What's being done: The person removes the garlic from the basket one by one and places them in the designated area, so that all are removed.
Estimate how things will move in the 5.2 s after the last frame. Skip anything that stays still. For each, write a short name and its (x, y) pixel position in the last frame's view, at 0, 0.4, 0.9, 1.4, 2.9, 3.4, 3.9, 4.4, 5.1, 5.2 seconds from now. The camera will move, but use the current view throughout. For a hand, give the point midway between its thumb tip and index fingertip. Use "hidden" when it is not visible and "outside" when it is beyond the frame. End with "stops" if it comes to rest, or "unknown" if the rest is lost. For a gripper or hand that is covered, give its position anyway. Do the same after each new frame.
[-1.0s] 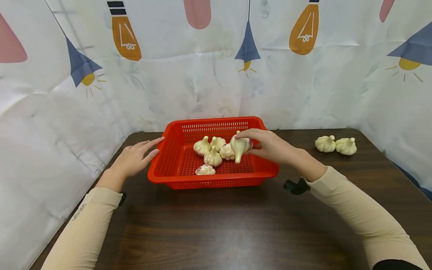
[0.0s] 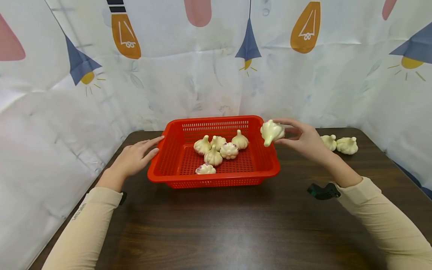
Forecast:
white garlic bulb: (271, 131) (290, 124) (313, 119) (339, 116) (376, 137) (369, 144) stops
right hand: (270, 132) (288, 124) (313, 120) (340, 116) (381, 136) (374, 142) (374, 144) stops

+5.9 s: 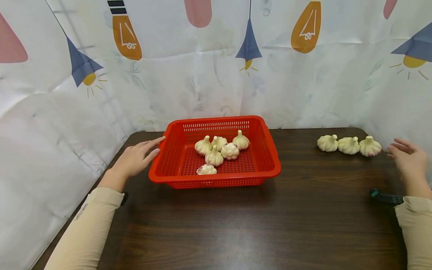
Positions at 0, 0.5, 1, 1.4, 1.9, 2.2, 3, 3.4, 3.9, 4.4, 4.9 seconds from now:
right hand: (388, 141) (388, 124) (339, 112) (304, 111) (271, 121) (256, 126) (240, 133) (234, 139) (236, 146) (239, 147) (238, 149)

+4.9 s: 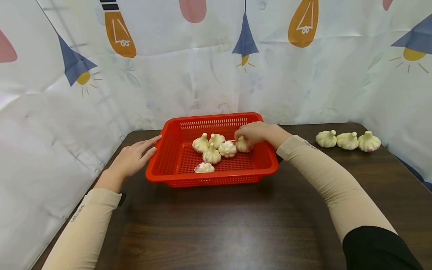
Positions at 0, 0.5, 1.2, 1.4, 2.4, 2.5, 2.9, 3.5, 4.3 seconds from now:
white garlic bulb: (244, 144) (241, 142) (243, 134) (245, 133) (271, 137) (275, 137) (292, 138) (312, 144) (328, 151)
right hand: (236, 147) (236, 143) (239, 136) (241, 134) (268, 141) (273, 141) (291, 142) (311, 147) (326, 152)

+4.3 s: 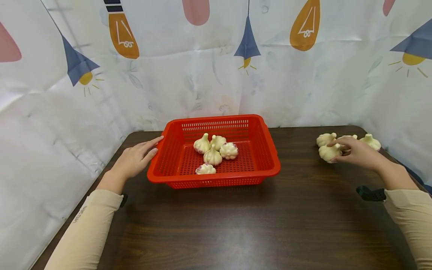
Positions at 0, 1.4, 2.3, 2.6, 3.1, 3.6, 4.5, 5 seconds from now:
right hand: (327, 154) (333, 150) (330, 126) (313, 120) (284, 116) (257, 113) (218, 114) (211, 128)

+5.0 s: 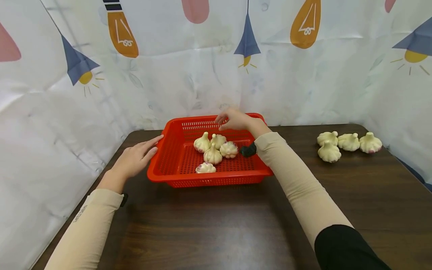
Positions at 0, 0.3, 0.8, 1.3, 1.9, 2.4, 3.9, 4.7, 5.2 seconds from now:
white garlic bulb: (219, 140) (219, 140) (217, 140) (217, 142) (218, 140) (222, 132) (236, 122) (269, 124) (298, 127)
right hand: (211, 127) (212, 134) (211, 139) (210, 143) (211, 141) (215, 131) (232, 121) (267, 124) (296, 127)

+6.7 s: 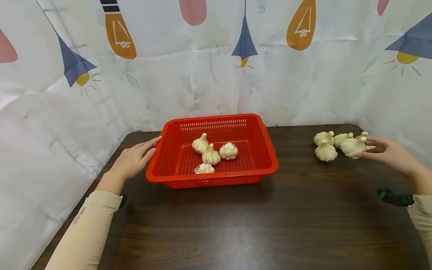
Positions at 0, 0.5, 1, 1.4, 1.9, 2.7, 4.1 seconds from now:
white garlic bulb: (353, 147) (352, 154) (350, 155) (349, 155) (347, 156) stops
right hand: (357, 145) (356, 153) (354, 154) (353, 155) (351, 155) (358, 149) (284, 133)

